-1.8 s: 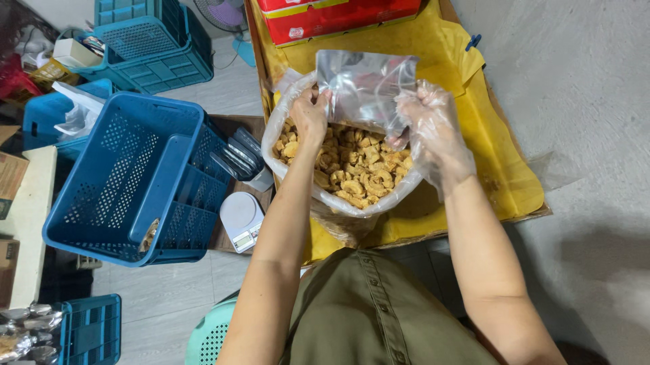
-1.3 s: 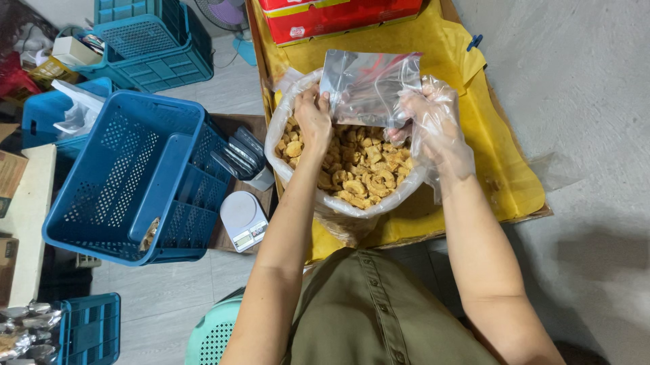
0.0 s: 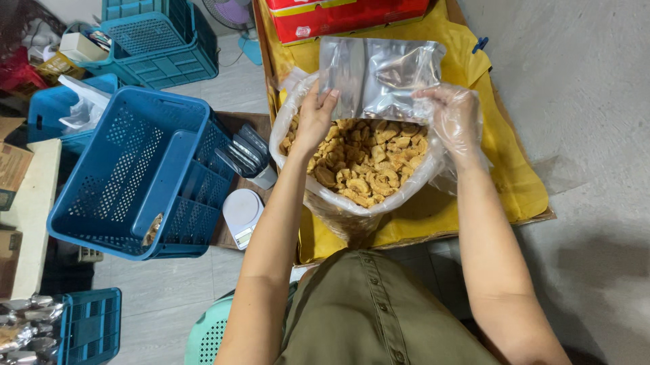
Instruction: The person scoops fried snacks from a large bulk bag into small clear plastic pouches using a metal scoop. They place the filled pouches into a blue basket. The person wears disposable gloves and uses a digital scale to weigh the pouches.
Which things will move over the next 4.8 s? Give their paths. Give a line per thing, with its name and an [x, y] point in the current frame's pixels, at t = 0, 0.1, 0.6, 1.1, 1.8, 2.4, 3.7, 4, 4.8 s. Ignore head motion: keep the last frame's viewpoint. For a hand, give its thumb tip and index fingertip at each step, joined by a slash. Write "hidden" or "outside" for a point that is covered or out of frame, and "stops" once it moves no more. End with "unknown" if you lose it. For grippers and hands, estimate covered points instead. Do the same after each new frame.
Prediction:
clear and silver foil pouch: [380, 79] [380, 82] [379, 135] [377, 137] [377, 139] [377, 137] [400, 131] [225, 278] [380, 126]
left hand: [335, 89]/[328, 67] [337, 96]/[330, 74] [376, 148]/[367, 124] [374, 154]/[369, 128] [368, 152]/[365, 134] [364, 145]/[364, 126] [355, 130]/[353, 132] [154, 244]/[165, 232] [287, 135]/[289, 141]
right hand: [435, 104]/[421, 99] [428, 109]/[412, 102] [388, 137]/[389, 125] [376, 141]/[377, 131] [377, 146]/[377, 135] [377, 148]/[379, 130] [460, 158]/[445, 138] [349, 263]/[336, 258] [451, 139]/[442, 120]

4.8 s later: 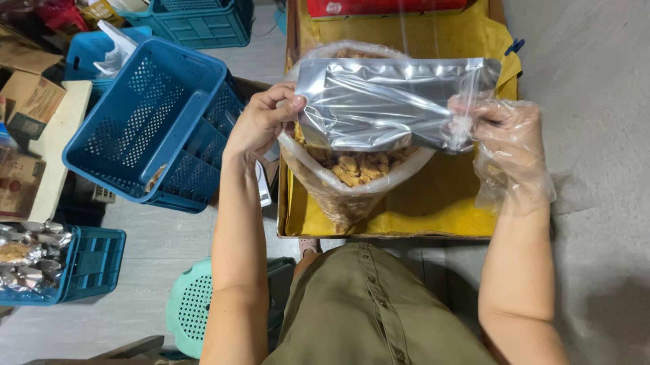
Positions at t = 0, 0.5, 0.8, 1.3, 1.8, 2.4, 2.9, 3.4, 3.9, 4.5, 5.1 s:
clear and silver foil pouch: [394, 103] [394, 83] [399, 65] [384, 53] [378, 41] [305, 26] [317, 41] [316, 44] [322, 42] [364, 50] [386, 68]
left hand: [300, 100]/[301, 108] [312, 80]/[313, 87] [339, 52]/[336, 49] [363, 44]/[380, 38] [374, 1]/outside [265, 8]/outside [294, 10]/outside [289, 19]/outside [292, 20]/outside [384, 19]/[394, 1] [399, 25]/[404, 12]
right hand: [464, 126]/[459, 106] [455, 98]/[456, 81] [429, 51]/[416, 45] [410, 24]/[398, 22] [420, 15]/[419, 8] [371, 117]/[378, 111] [367, 117]/[363, 102] [353, 125]/[354, 100] [361, 115]/[360, 98] outside outside

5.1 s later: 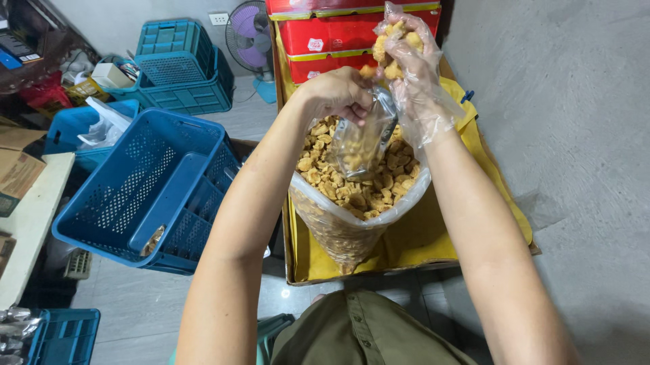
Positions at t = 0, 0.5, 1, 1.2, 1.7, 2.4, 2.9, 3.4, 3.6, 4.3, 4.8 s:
clear and silver foil pouch: [364, 137] [360, 135] [362, 141] [355, 141] [360, 141] [338, 100] [334, 110] [343, 112] stops
handful of fried snacks: [392, 53] [368, 73] hidden hidden hidden hidden hidden hidden hidden hidden hidden
left hand: [371, 105]/[373, 94] [361, 105]/[367, 95] [362, 109]/[364, 95] [352, 117]/[349, 112] [354, 106]/[360, 95] [326, 66]/[329, 64] [322, 74]/[321, 71] [332, 77]/[325, 79] stops
right hand: [390, 42]/[395, 21] [360, 79]/[358, 76] [345, 63]/[342, 49] [376, 59]/[375, 57] [361, 212]/[350, 202] [351, 208]/[340, 179] [366, 160]/[360, 157] [366, 198]/[370, 202] [364, 203]/[365, 205] [365, 201]/[364, 199] [426, 173]/[431, 176]

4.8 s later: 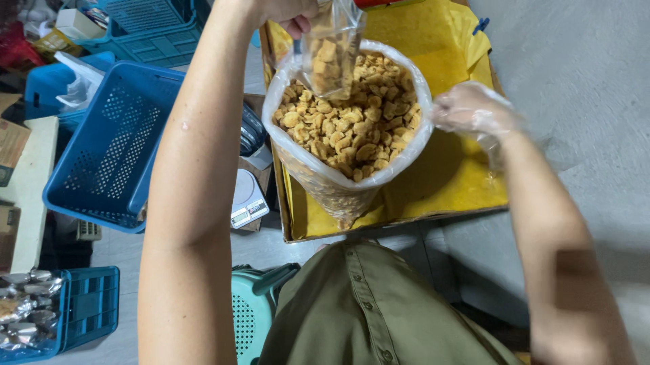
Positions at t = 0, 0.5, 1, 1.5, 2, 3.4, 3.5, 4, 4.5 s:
clear and silver foil pouch: [331, 51] [339, 47] [323, 56] [316, 55] [346, 66] [312, 46] [315, 44] [312, 51] [316, 61]
left hand: [315, 6]/[313, 8] [324, 4]/outside [302, 25]/outside [299, 26]/outside [344, 26]/[347, 5] outside/[299, 1] outside/[299, 1] [300, 4]/[300, 3] [305, 16]/outside
right hand: [430, 118]/[436, 121] [415, 103]/[408, 85] [354, 156]/[339, 116] [354, 134]/[345, 113] outside [370, 164]/[357, 136] [371, 165]/[357, 137] [365, 155]/[353, 139] [358, 25]/outside

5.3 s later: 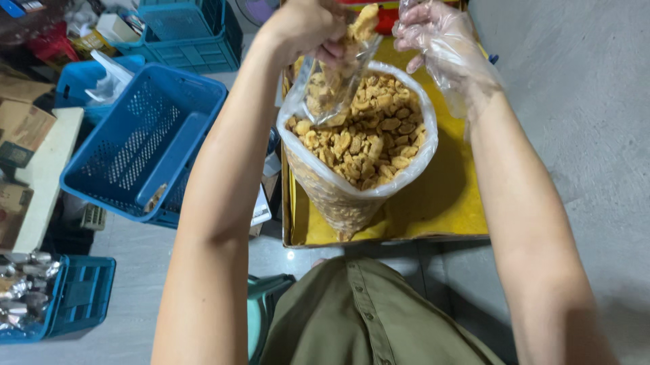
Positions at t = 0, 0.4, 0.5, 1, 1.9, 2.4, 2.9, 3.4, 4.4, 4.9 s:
clear and silver foil pouch: [335, 77] [351, 69] [344, 64] [326, 61] [360, 94] [358, 95] [357, 86] [366, 97] [339, 89] [327, 87]
left hand: [343, 30]/[345, 34] [343, 28]/[347, 17] [340, 24]/[344, 19] [320, 14]/[322, 20] [354, 52]/[364, 32] [354, 62]/[362, 41] [358, 46]/[365, 25] [360, 48]/[377, 40] [330, 44]/[334, 52] [313, 44]/[318, 54]
right hand: [402, 33]/[400, 23] [398, 93]/[385, 73] [384, 122]/[369, 106] [361, 156]/[331, 140] [401, 13]/outside outside/[364, 5] outside outside [379, 88]/[373, 85] [367, 155]/[355, 144]

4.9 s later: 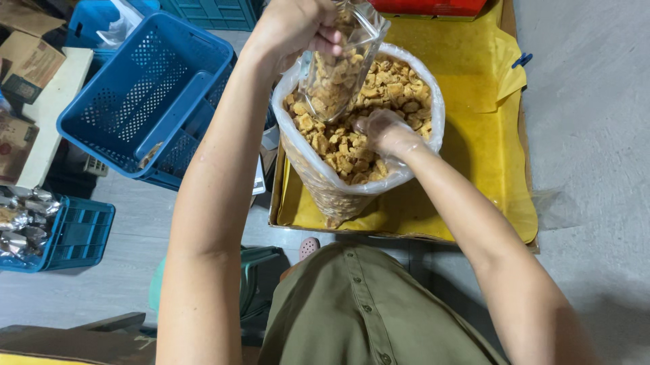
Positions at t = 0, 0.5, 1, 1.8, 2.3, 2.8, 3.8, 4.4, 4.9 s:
clear and silver foil pouch: [339, 63] [359, 73] [353, 85] [320, 59] [201, 119] [233, 163] [233, 158] [187, 82] hidden
left hand: [329, 12]/[333, 24] [369, 17]/[377, 11] [369, 26]/[376, 13] [293, 1]/[303, 6] [183, 101]/[187, 83] [226, 165]/[226, 151] [230, 162]/[232, 154] [179, 98]/[176, 90] unknown
right hand: [373, 142]/[363, 129] [393, 23]/[387, 10] [380, 34]/[376, 36] [369, 35]/[363, 18] [343, 125]/[345, 96] [331, 122]/[339, 101] [348, 122]/[360, 106] [378, 101]/[378, 93] [357, 108]/[354, 108]

